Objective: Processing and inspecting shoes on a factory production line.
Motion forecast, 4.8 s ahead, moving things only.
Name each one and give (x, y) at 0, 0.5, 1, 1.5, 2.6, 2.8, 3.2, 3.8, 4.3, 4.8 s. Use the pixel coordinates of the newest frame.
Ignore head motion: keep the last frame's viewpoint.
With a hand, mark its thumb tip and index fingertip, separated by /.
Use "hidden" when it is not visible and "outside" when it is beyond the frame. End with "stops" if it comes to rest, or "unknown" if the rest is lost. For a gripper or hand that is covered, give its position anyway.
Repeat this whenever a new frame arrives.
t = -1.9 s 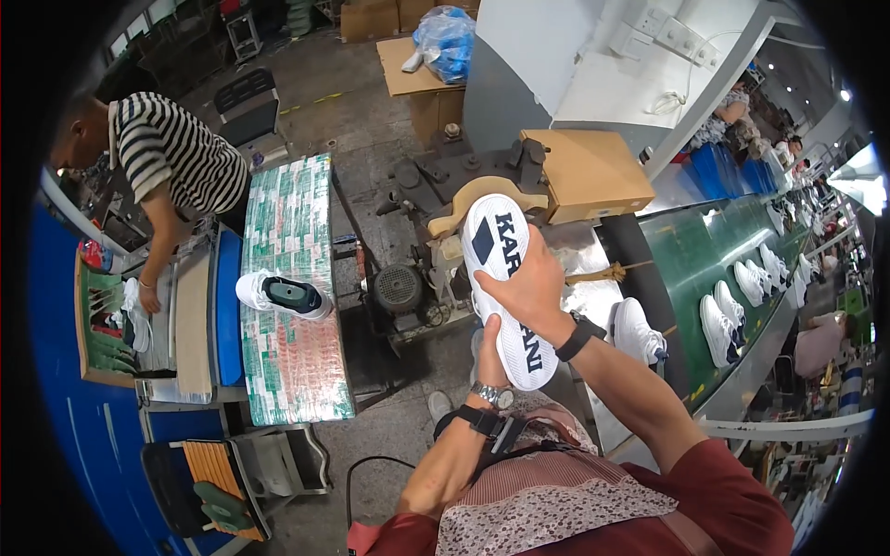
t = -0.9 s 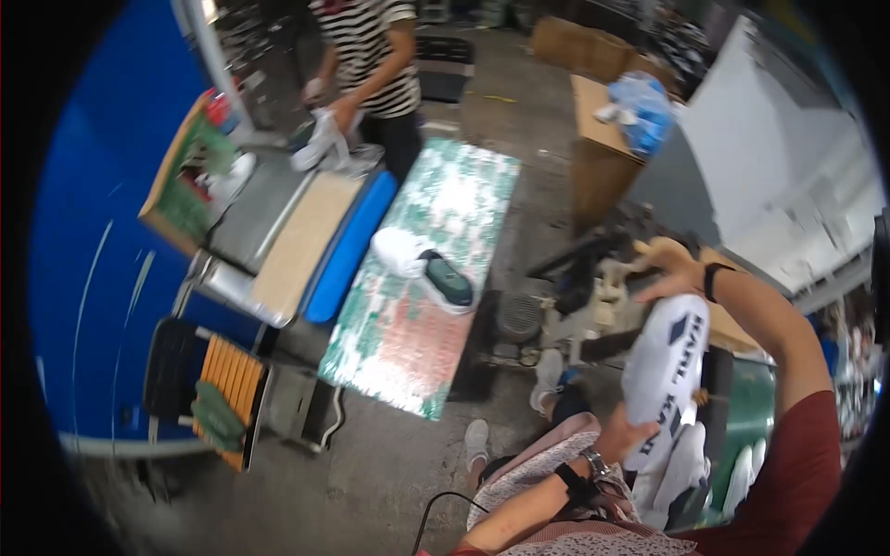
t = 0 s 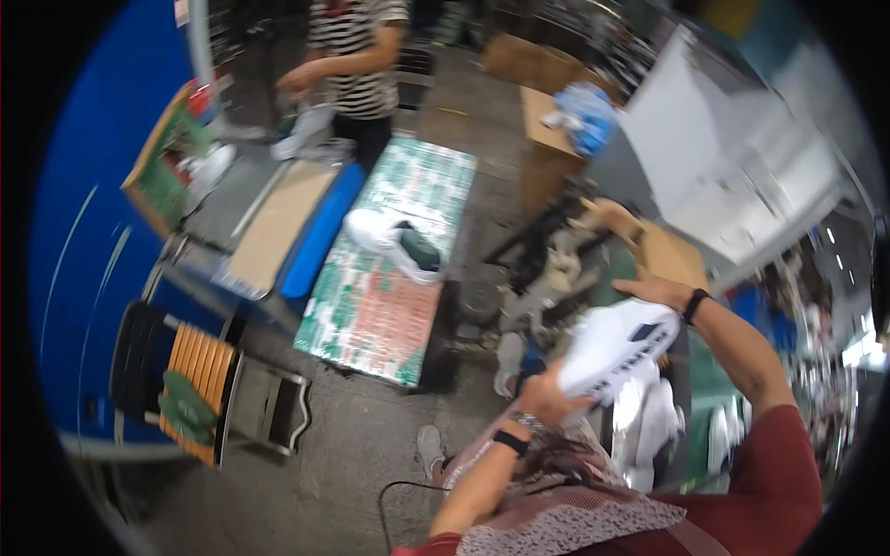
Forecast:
white sneaker with navy heel: (616, 350) (529, 418) (661, 353) stops
white sneaker with navy heel: (659, 421) (659, 421) (659, 421) (660, 418) (627, 353) (619, 328) (609, 317) (609, 325) (614, 318) (617, 322)
green plastic shoe last: (616, 278) (604, 309) (672, 492) (651, 505) stops
left hand: (589, 401)/(566, 361) (473, 447)/(468, 408) (615, 370)/(636, 351) (621, 420)/(637, 394) (605, 340)/(614, 353) (597, 317)/(614, 331) (581, 313)/(602, 317) (578, 332)/(606, 331) (611, 366)/(612, 354) (609, 355)/(604, 347)
right hand: (619, 292)/(633, 293) (617, 324)/(602, 302) (646, 507)/(677, 512) (650, 451)/(667, 446) (643, 338)/(661, 318) (633, 302)/(651, 288) (602, 284)/(634, 271) (602, 308)/(644, 285) (607, 300)/(641, 276) (595, 264)/(589, 242)

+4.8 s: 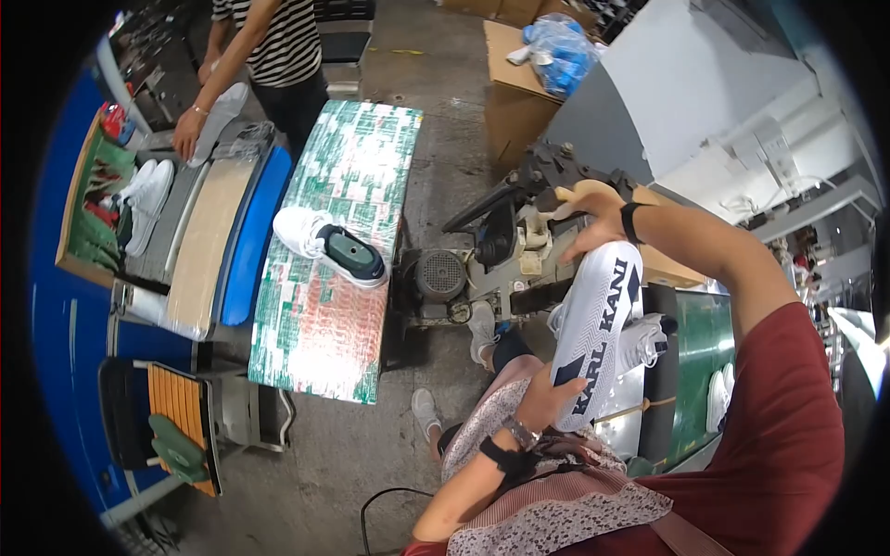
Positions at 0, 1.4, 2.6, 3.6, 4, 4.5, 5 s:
white sneaker with navy heel: (598, 331) (553, 375) (624, 358) (683, 423) stops
green plastic shoe last: (634, 488) (634, 488) (634, 488) (634, 488) (594, 504) (516, 553) hidden
green plastic shoe last: hidden (587, 294) (679, 484) (630, 501) (613, 495) (550, 536) (475, 536)
left hand: (586, 379)/(581, 361) (516, 392)/(531, 402) (640, 381)/(637, 336) (646, 465)/(656, 456) (605, 476)/(615, 474) (549, 532)/(547, 526) (472, 538)/(467, 528)
right hand: (573, 250)/(564, 220) (578, 325)/(582, 318) (655, 494)/(684, 504) (604, 496)/(623, 502) (602, 468)/(577, 499) (506, 555)/(502, 547) outside

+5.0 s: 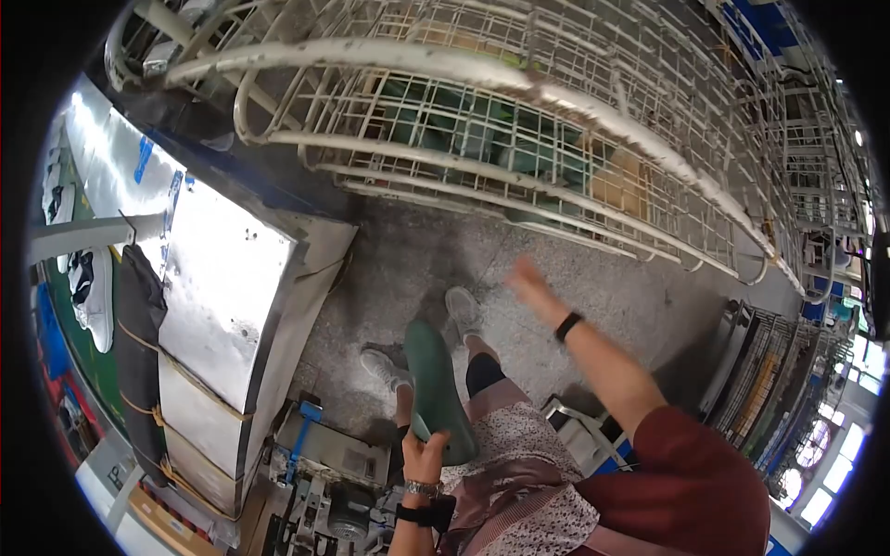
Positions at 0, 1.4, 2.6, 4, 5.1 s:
left hand: (442, 432)/(438, 423) (458, 488)/(447, 479) outside outside outside
right hand: (508, 278)/(513, 268) (414, 473)/(375, 459) outside outside outside

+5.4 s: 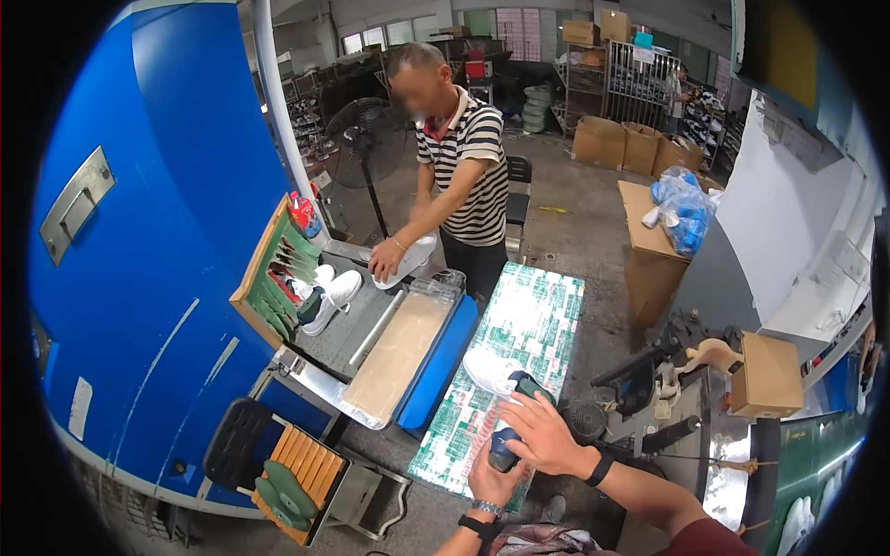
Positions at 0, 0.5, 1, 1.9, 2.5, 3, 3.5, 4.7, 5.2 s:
white sneaker with navy heel: (506, 436) (493, 454) (503, 451) (471, 465) (464, 469) (477, 482) (649, 513) (721, 446) (705, 455)
white sneaker with navy heel: (501, 375) (501, 375) (501, 375) (501, 375) (507, 384) (609, 499) (740, 527) stops
green plastic shoe last: hidden hidden hidden (490, 452) (491, 452) (480, 466) (642, 485) hidden hidden
green plastic shoe last: (528, 386) (528, 386) (528, 386) (528, 386) (528, 387) (640, 514) (747, 539) hidden hidden
left hand: (529, 461)/(498, 440) (490, 485)/(467, 456) (498, 480)/(470, 455) (484, 478)/(467, 450) (495, 476)/(471, 451) (480, 491)/(457, 469) (646, 513)/(625, 499) (679, 447)/(684, 455) (666, 462)/(668, 459)
right hand: (508, 442)/(502, 413) (678, 387)/(684, 375) (686, 377)/(713, 360) (669, 375)/(668, 379) (520, 403)/(535, 380) (628, 508)/(640, 508) (735, 543)/(759, 528) (729, 421)/(746, 388) (696, 438)/(737, 394)

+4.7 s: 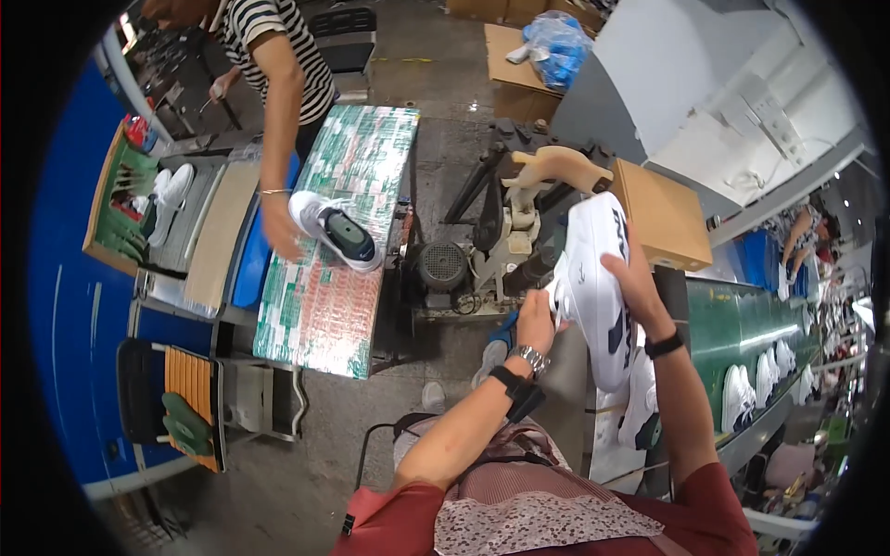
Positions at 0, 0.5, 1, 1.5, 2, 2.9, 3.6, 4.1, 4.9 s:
white sneaker with navy heel: (595, 289) (572, 302) (572, 305) (574, 307) (592, 286) (568, 286) (571, 288) (469, 433) (652, 320)
green plastic shoe last: hidden hidden hidden hidden hidden hidden hidden (534, 288) (656, 471)
left hand: (542, 289)/(552, 299) (530, 308)/(534, 304) (533, 303)/(572, 300) (532, 315)/(566, 312) (590, 338)/(594, 332) (549, 328)/(510, 318) (543, 335)/(509, 307) (421, 464)/(397, 439) (590, 346)/(612, 325)
right hand: (601, 256)/(625, 218) (553, 275)/(610, 222) (552, 289)/(614, 240) (554, 295)/(620, 249) (603, 237)/(600, 226) (572, 219)/(547, 188) (578, 216)/(575, 194) (558, 272)/(529, 270) (637, 484)/(667, 487)

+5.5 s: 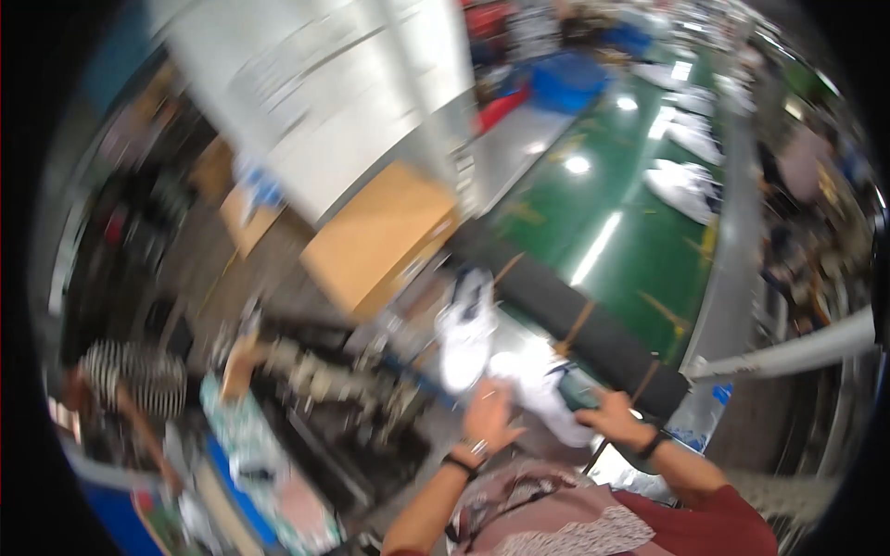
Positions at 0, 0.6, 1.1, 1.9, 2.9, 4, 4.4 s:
white sneaker with navy heel: (545, 393) (386, 424) (347, 400) (332, 417) (325, 422) (386, 410) (467, 327)
green plastic shoe last: (580, 391) hidden hidden hidden hidden (467, 435) (574, 428)
left hand: (521, 428)/(508, 380) (382, 444)/(375, 418) (314, 413)/(339, 401) (344, 464)/(326, 442) (345, 475)/(324, 462) (399, 461)/(370, 455) (430, 372)/(424, 357)
right hand: (577, 420)/(585, 399) (355, 429)/(360, 375) (290, 402)/(302, 359) (305, 377)/(322, 364) (298, 351)/(294, 340) (492, 480)/(508, 416) (570, 461)/(597, 432)

